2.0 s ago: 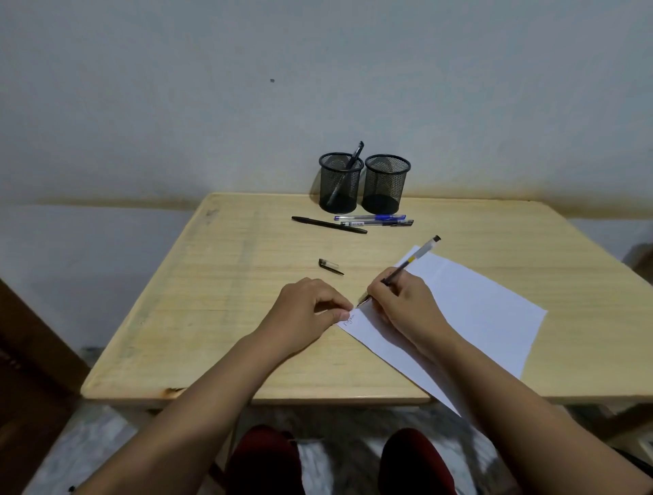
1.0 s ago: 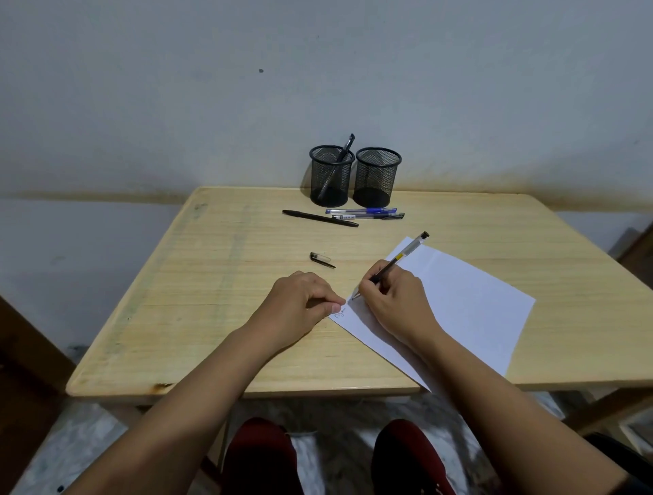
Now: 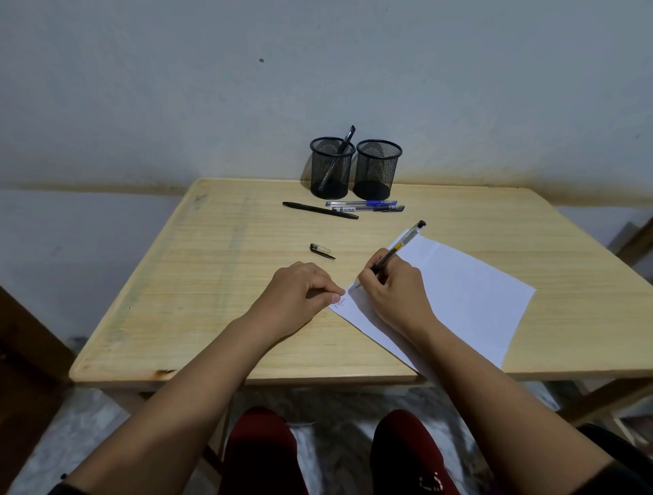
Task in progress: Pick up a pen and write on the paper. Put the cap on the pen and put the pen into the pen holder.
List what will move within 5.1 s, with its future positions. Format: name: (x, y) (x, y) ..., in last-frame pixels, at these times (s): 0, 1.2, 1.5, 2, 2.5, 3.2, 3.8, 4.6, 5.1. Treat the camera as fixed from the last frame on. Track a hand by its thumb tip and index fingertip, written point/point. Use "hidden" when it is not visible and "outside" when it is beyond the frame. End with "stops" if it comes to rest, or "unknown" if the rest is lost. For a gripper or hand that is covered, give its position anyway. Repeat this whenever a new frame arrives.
clear gel pen with black grip: (391, 254) (385, 216) (386, 212) (388, 208) (351, 215) (363, 159) (355, 124) (326, 157) (326, 157)
clear pen cap with black clip: (322, 251) (333, 232) (344, 226) (352, 229) (376, 259) (408, 120) (372, 83) (315, 132) (315, 132)
left hand: (339, 295)/(345, 287) (327, 236)/(332, 228) (338, 230)/(346, 221) (347, 234)/(349, 216) (342, 177)/(355, 145) (338, 171)/(335, 170) (329, 121)/(314, 98) (323, 142)/(310, 144) (315, 156)/(304, 151)
right hand: (367, 268)/(363, 275) (364, 212)/(356, 221) (360, 211)/(355, 226) (364, 208)/(356, 219) (342, 210)/(338, 226) (379, 130)/(389, 133) (356, 90)/(365, 96) (338, 116)/(349, 109) (349, 150)/(353, 146)

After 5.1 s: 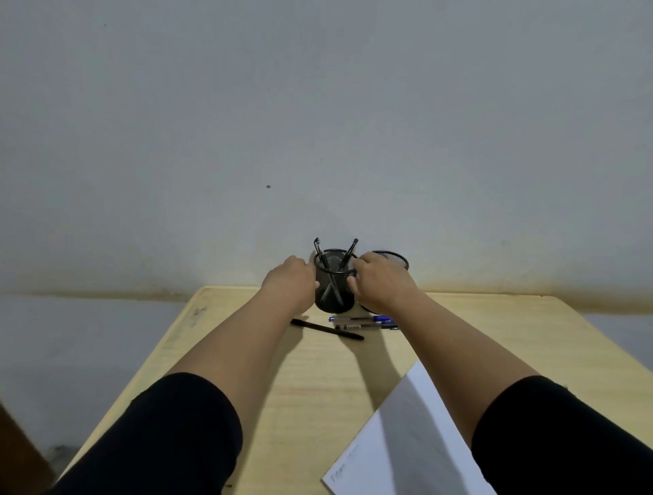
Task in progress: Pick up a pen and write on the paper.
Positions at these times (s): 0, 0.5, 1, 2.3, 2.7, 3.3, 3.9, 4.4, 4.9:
solid black pen: (328, 330) (315, 327) (298, 323) (412, 354) (422, 387) (402, 391) (404, 386) (408, 387) (409, 385)
solid black pen cap: hidden hidden hidden (311, 400) (302, 412) stops
left hand: (316, 276)/(305, 268) (290, 327)/(296, 322) (277, 316)/(281, 318) (301, 396)/(307, 388) (347, 448)/(350, 427) stops
right hand: (350, 272)/(355, 264) (320, 326)/(321, 319) (308, 321)/(308, 316) (385, 361)/(379, 365) (382, 398)/(374, 399) (376, 419)/(371, 430) (377, 419)/(374, 425) (380, 417)/(377, 423) (381, 415)/(378, 423)

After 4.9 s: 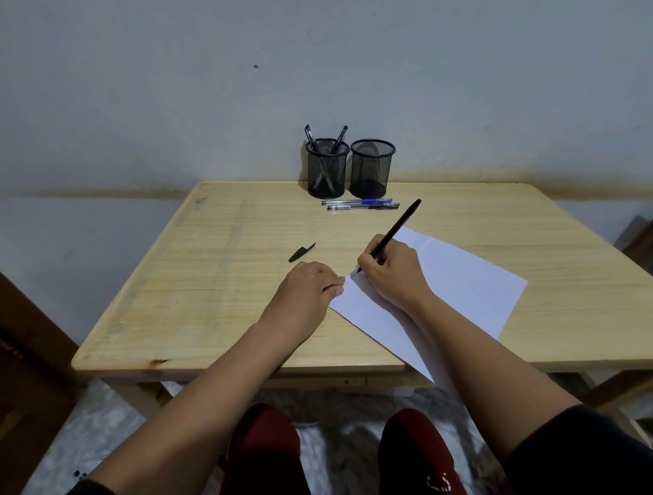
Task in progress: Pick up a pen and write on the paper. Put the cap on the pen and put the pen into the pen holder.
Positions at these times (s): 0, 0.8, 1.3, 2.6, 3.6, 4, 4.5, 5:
solid black pen: (390, 236) (373, 217) (362, 221) (359, 181) (364, 115) (343, 123) (340, 139) (337, 154)
solid black pen cap: (301, 252) (305, 250) (310, 255) (363, 219) (378, 66) (352, 80) (349, 106) (345, 128)
left hand: (339, 279)/(343, 271) (304, 249)/(296, 239) (300, 253)/(303, 251) (328, 174)/(327, 155) (323, 126)/(312, 121) (323, 139)/(308, 134) (323, 136)/(309, 137) (340, 146)/(325, 141)
right hand: (366, 257)/(364, 264) (349, 220)/(348, 225) (340, 225)/(335, 227) (353, 172)/(353, 196) (366, 72)/(375, 87) (344, 81)/(349, 93) (337, 122)/(343, 113) (359, 161)/(363, 148)

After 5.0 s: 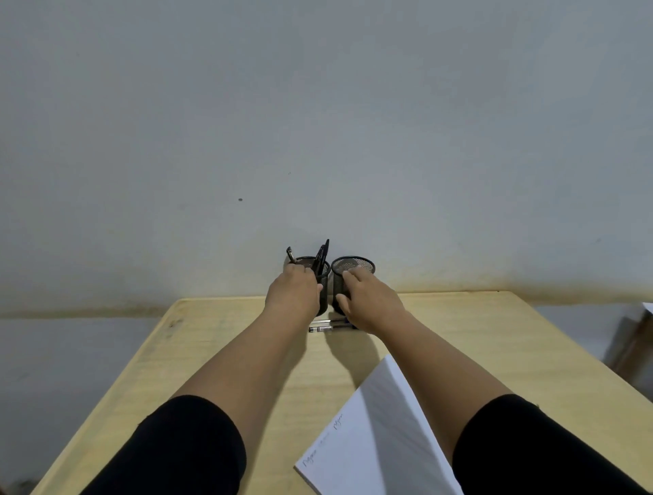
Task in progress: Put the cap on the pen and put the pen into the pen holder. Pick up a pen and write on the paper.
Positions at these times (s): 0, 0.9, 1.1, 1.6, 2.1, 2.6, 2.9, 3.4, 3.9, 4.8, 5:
clear gel pen with black grip: (339, 328) (336, 322) (336, 291) (375, 315) (385, 348) (361, 335) (444, 319) (399, 376) (377, 370) stops
clear pen cap with black clip: hidden hidden hidden (344, 336) (351, 366) (333, 355) (288, 372) (321, 392) stops
left hand: (319, 276)/(306, 268) (319, 317)/(322, 300) (333, 308)/(314, 260) (340, 337)/(341, 335) (345, 370)/(350, 379) (340, 349)/(345, 366) (277, 370)/(285, 374) (322, 391)/(324, 368) (334, 421)/(338, 419) stops
right hand: (339, 289)/(343, 273) (340, 321)/(338, 317) (343, 296)/(341, 293) (368, 311)/(373, 323) (363, 339)/(364, 356) (343, 320)/(348, 336) (429, 309)/(426, 324) (370, 388)/(364, 394) (359, 390)/(354, 399) (361, 391)/(360, 397) (360, 390)/(359, 396)

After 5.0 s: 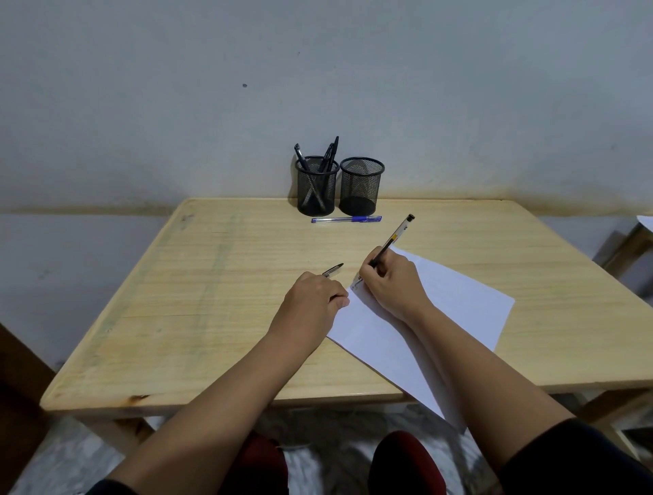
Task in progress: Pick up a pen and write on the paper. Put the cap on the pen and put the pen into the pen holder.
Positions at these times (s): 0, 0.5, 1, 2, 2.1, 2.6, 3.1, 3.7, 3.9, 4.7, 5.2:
clear gel pen with black grip: (385, 249) (388, 249) (397, 237) (387, 208) (389, 206) (386, 201) (343, 219) (388, 145) (385, 135) (371, 177) (369, 175)
clear pen cap with black clip: (333, 269) (333, 269) (335, 269) (346, 226) (347, 224) (353, 226) (376, 173) (404, 109) (396, 103) (381, 151) (386, 159)
left hand: (345, 289)/(346, 289) (344, 289)/(347, 289) (332, 262)/(326, 248) (340, 230)/(342, 222) (342, 229)/(343, 221) (344, 225)/(340, 216) (325, 211)/(331, 209) (358, 151)/(341, 135) (358, 140)/(344, 127) (357, 168)/(342, 165) (362, 192)/(368, 172)
right hand: (367, 267)/(366, 273) (369, 265)/(367, 270) (372, 250)/(369, 254) (363, 213)/(365, 219) (366, 211)/(368, 216) (363, 208)/(362, 213) (354, 217)/(355, 223) (386, 114)/(397, 125) (382, 105)/(390, 112) (370, 148)/(377, 147) (383, 199)/(395, 180)

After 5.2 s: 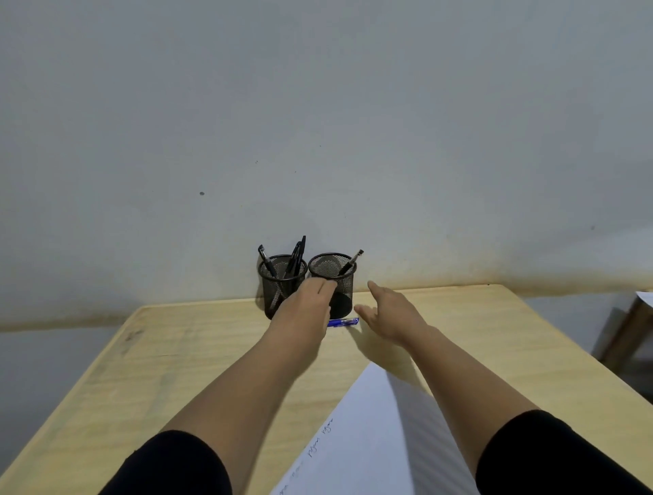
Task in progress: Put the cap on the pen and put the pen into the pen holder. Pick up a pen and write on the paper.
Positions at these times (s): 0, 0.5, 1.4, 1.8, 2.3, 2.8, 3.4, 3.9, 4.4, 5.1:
clear pen with blue grip: (333, 324) (328, 328) (357, 366) (321, 326) (355, 325) (390, 374) (382, 368) (375, 376) stops
clear pen cap with blue clip: (350, 322) (351, 327) (311, 336) (264, 341) (296, 342) (288, 400) (282, 391) stops
left hand: (330, 302)/(337, 278) (313, 324)/(320, 316) (302, 317)/(313, 319) (261, 319)/(275, 324) (285, 335)/(294, 334) (286, 399)/(295, 394) (334, 438)/(333, 417) (335, 436)/(331, 404) stops
right hand: (357, 304)/(369, 278) (349, 323)/(349, 319) (311, 340)/(319, 329) (329, 332)/(309, 322) (355, 311)/(350, 323) (360, 372)/(370, 379) (351, 386)/(347, 398) (351, 396)/(345, 409) (350, 393)/(346, 404) (350, 390)/(347, 399)

